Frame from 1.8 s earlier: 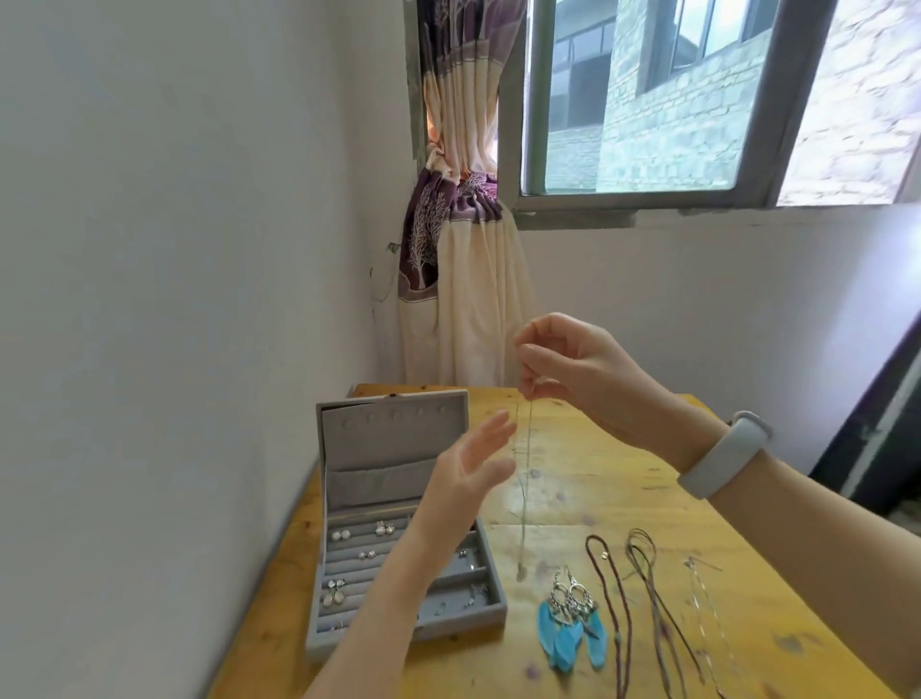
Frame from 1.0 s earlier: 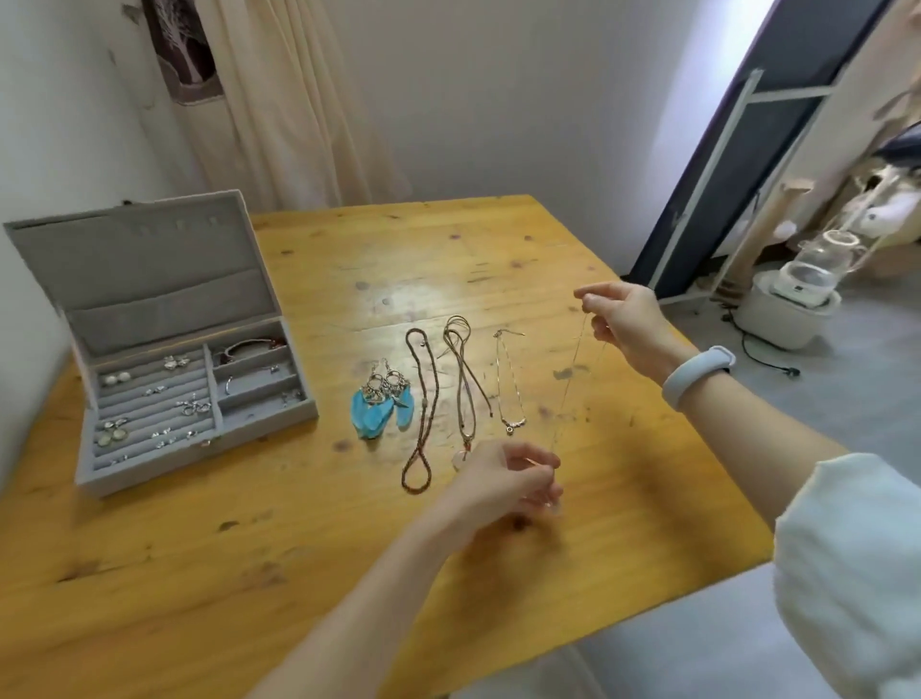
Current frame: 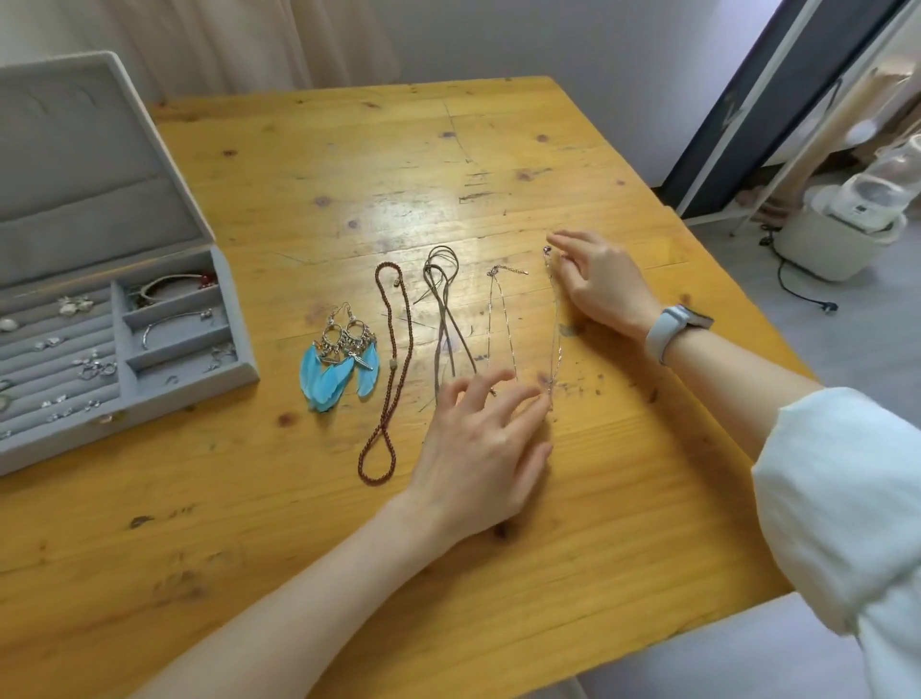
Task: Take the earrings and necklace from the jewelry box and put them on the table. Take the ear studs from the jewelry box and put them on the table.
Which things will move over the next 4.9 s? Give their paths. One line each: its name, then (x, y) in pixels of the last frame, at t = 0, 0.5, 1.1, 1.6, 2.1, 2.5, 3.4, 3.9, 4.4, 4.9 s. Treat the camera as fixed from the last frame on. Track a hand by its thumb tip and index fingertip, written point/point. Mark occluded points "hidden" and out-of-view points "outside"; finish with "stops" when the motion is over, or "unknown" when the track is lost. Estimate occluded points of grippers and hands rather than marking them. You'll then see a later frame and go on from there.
white pearl stud: outside outside outside outside outside outside (141, 485) stops
white pearl stud: (7, 324) (7, 324) (7, 324) (7, 324) (2, 323) (34, 357) (169, 469) (175, 475) stops
left hand: (547, 439)/(540, 400) (561, 474)/(567, 425) (360, 396)/(377, 357) outside outside outside (142, 495)/(138, 472) (143, 497)/(140, 465) (21, 435)/(38, 392) (37, 297)/(43, 280)
right hand: (561, 254)/(548, 232) (558, 278)/(546, 242) (410, 287)/(384, 270) (69, 305)/(61, 295) (8, 318)/(14, 306) (56, 364)/(27, 356) (164, 473)/(181, 454) (175, 478)/(171, 449) (136, 383)/(111, 370) (87, 302)/(95, 282)

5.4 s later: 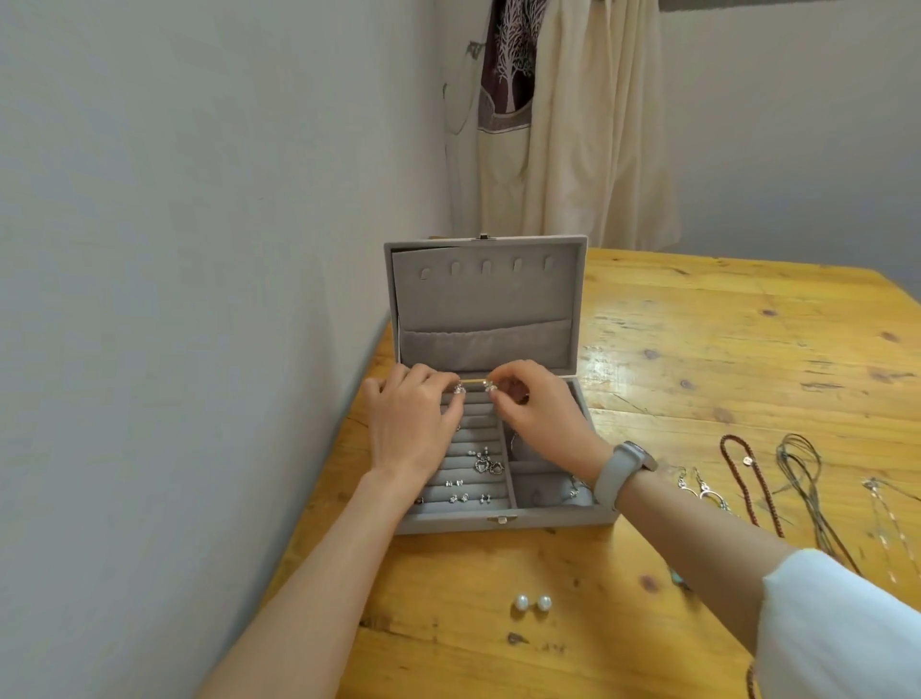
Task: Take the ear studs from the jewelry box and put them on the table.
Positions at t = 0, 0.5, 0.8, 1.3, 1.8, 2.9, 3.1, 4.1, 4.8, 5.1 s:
small gold and pearl earring: (459, 389) (559, 564) (605, 615) stops
small gold and pearl earring: (491, 388) (617, 532) (643, 609) (624, 609) stops
crystal ear stud: (443, 428) (443, 428) (443, 428) (443, 428) (443, 428) (446, 426) (447, 428) (583, 641) stops
crystal ear stud: (454, 427) (454, 427) (454, 427) (454, 427) (454, 427) (454, 425) (480, 416) (605, 641) (594, 641) (594, 641)
left hand: (459, 387)/(457, 378) (565, 571)/(565, 541) (603, 629)/(603, 600) (601, 616)/(602, 584) (586, 617)/(588, 568) (440, 422)/(448, 409) (444, 419)/(442, 411) (578, 656)/(580, 632) (576, 636)/(573, 602) (439, 492)/(440, 470)
right hand: (492, 390)/(485, 381) (610, 527)/(594, 512) (642, 617)/(630, 583) (626, 616)/(612, 582) (648, 601)/(627, 554) (456, 416)/(454, 409) (482, 415)/(475, 410) (609, 650)/(605, 631) (620, 639)/(596, 602) (581, 519)/(561, 503)

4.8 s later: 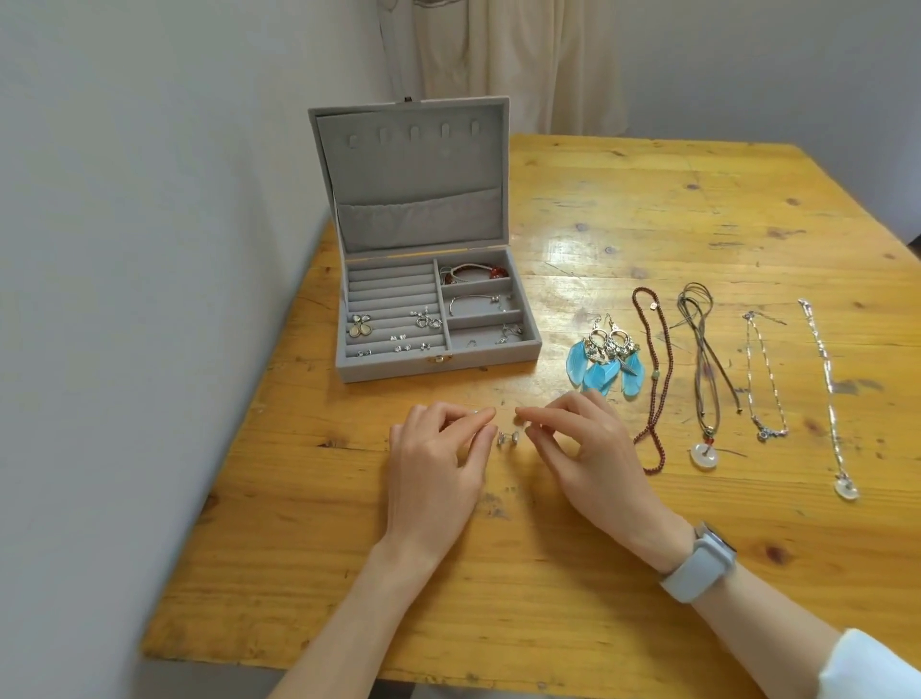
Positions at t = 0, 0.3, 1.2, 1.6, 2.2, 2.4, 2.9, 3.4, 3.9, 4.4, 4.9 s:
cream teardrop earring: (353, 327) (346, 319) (327, 294) (368, 422) (424, 511) (421, 497) stops
cream teardrop earring: (364, 326) (363, 326) (360, 328) (414, 405) (442, 518) (435, 497) stops
silver gemstone drop earring: (422, 320) (422, 320) (422, 320) (422, 320) (422, 320) (422, 320) (422, 320) (420, 323) (429, 318) (478, 519) (489, 509)
silver gemstone drop earring: (435, 321) (435, 321) (435, 321) (435, 321) (435, 321) (435, 321) (435, 321) (427, 313) (452, 300) (533, 517) (522, 522)
left hand: (494, 424)/(496, 408) (381, 337)/(382, 320) (319, 286)/(327, 283) (365, 400)/(366, 402) (424, 486)/(433, 490) (426, 471)/(436, 473) (394, 349)/(407, 338) (403, 305)/(410, 292) (422, 295)/(426, 302) (484, 505)/(494, 508) (491, 492)/(510, 491)
right hand: (527, 423)/(513, 406) (501, 344)/(485, 335) (355, 310)/(360, 312) (416, 397)/(417, 396) (438, 493)/(434, 497) (435, 472)/(435, 473) (453, 342)/(441, 342) (425, 309)/(423, 306) (461, 289)/(456, 284) (532, 498)/(521, 499) (518, 493)/(505, 491)

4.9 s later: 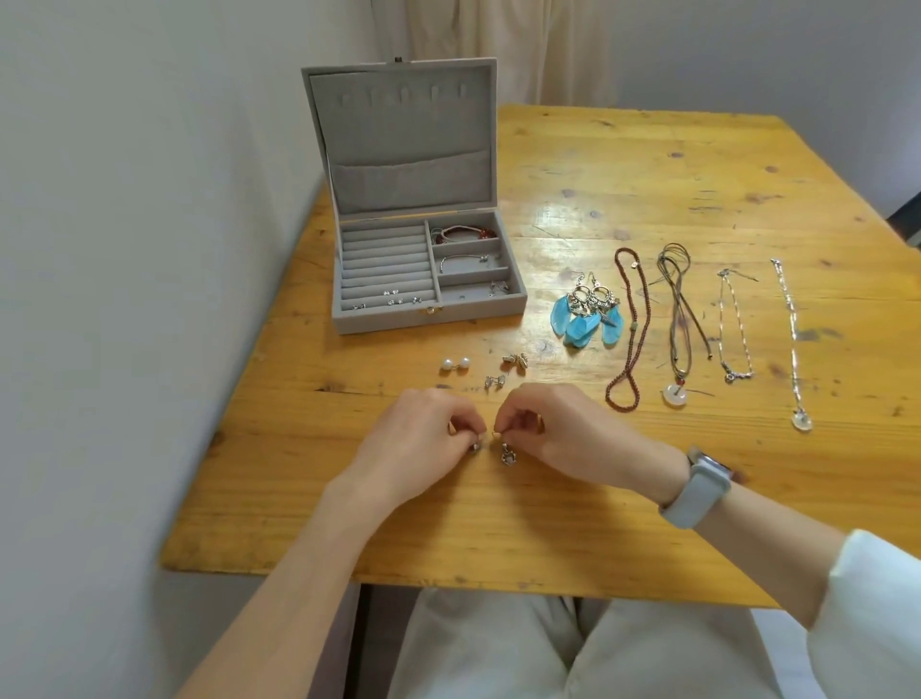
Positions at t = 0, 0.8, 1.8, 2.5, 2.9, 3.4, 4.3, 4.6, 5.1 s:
silver gemstone drop earring: (507, 453) (506, 446) (495, 431) stops
tiny silver ear stud: (387, 293) (387, 293) (387, 293) (386, 290) (392, 292) (468, 346) (537, 422) stops
tiny silver ear stud: (396, 291) (396, 291) (396, 291) (395, 290) (408, 276) (502, 332) (558, 419) (547, 421) (547, 421)
left hand: (478, 426)/(495, 426) (484, 412)/(495, 411) (394, 314)/(397, 303) (379, 281)/(389, 272) (392, 280)/(390, 287) (474, 340)/(468, 345) (542, 408)/(540, 402) (545, 409)/(545, 405) (403, 300)/(409, 300)
right hand: (503, 427)/(491, 426) (506, 422)/(492, 417) (452, 312)/(434, 308) (401, 286)/(395, 287) (408, 272)/(406, 276) (506, 334)/(499, 335) (559, 417)/(558, 413) (546, 416)/(544, 416) (483, 308)/(474, 312)

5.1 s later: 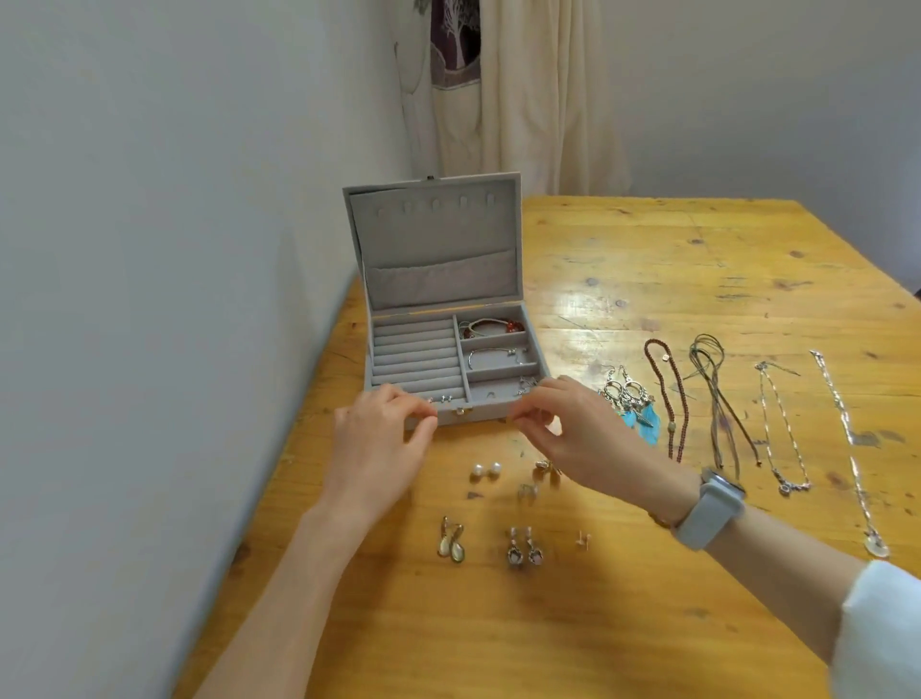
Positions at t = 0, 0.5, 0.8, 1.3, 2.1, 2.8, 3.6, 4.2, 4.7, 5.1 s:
small silver ear stud: (385, 406) (383, 406) (382, 406) (389, 403) (429, 550) (441, 576) stops
small silver ear stud: (391, 403) (391, 403) (398, 407) (427, 386) (472, 552) (450, 579) stops
small sparkly ear stud: (420, 402) (420, 402) (420, 402) (420, 402) (420, 402) (420, 402) (420, 402) (422, 398) (420, 403) (444, 477)
small sparkly ear stud: (429, 400) (429, 400) (429, 400) (429, 400) (429, 400) (429, 400) (429, 400) (430, 400) (468, 393) (489, 473)
left hand: (434, 407)/(440, 404) (358, 399)/(367, 377) (375, 389)/(381, 377) (387, 385)/(393, 383) (437, 546)/(428, 552) (434, 572)/(437, 572) (395, 403)/(397, 386) (420, 384)/(428, 380) (425, 392)/(426, 395) (448, 475)/(447, 482)
right hand: (515, 415)/(505, 418) (396, 386)/(372, 385) (394, 394)/(385, 394) (420, 378)/(420, 384) (471, 541)/(474, 540) (452, 576)/(453, 574) (444, 389)/(431, 380) (425, 393)/(429, 392) (465, 391)/(469, 392) (487, 470)/(489, 470)

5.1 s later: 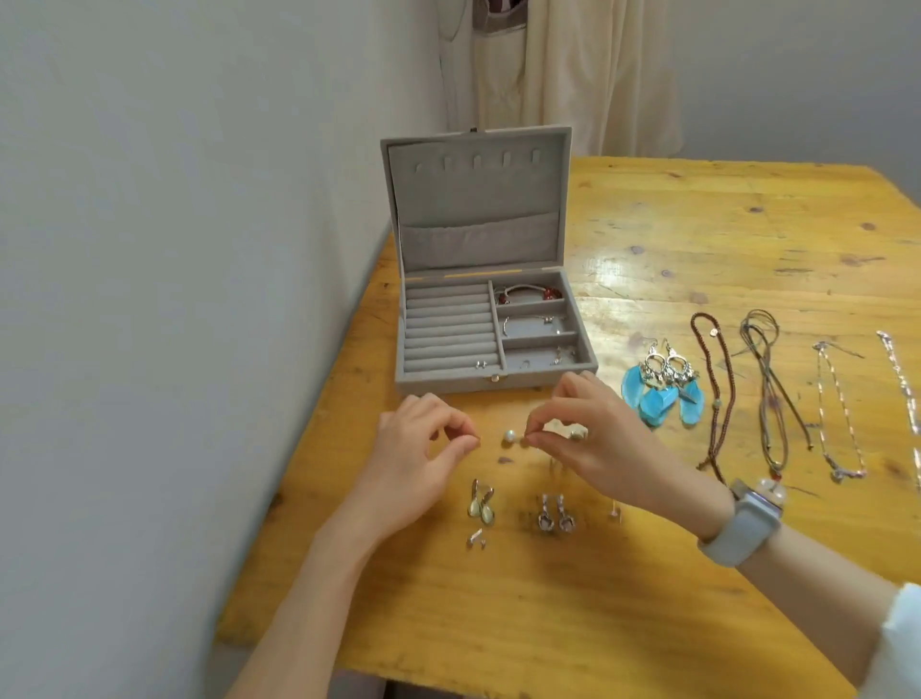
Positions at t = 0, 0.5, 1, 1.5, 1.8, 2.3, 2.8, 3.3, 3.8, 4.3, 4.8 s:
small sparkly ear stud: (478, 441) (522, 550) (525, 546) (523, 548) (523, 548) (523, 548) (523, 548) (523, 548) hidden hidden hidden
small sparkly ear stud: (524, 440) (548, 567) (533, 545) (537, 548) (537, 548) (537, 548) (537, 548) (537, 548) hidden hidden hidden
round silver ear stud: (479, 363) (479, 363) (479, 363) (479, 363) (479, 363) (479, 363) (479, 363) (556, 486) (587, 562) (590, 554) (592, 553)
round silver ear stud: (485, 363) (485, 363) (485, 363) (485, 363) (485, 363) (483, 362) (526, 338) (600, 505) (615, 568) (608, 570) (601, 559)
left hand: (482, 440)/(482, 446) (520, 554)/(521, 549) (524, 545)/(525, 535) (452, 377)/(458, 355) (452, 364)/(458, 339) (455, 360)/(457, 339) (485, 347)/(486, 348) (556, 487)/(565, 491) (574, 567)/(579, 554) (578, 551)/(581, 542) (585, 546)/(579, 535)
right hand: (522, 437)/(524, 437) (552, 560)/(548, 566) (536, 540)/(541, 540) (521, 402)/(510, 395) (484, 350)/(469, 345) (480, 357)/(482, 362) (525, 335)/(526, 342) (597, 502)/(595, 504) (618, 560)/(613, 560) (607, 564)/(599, 559) (603, 552)/(606, 551)

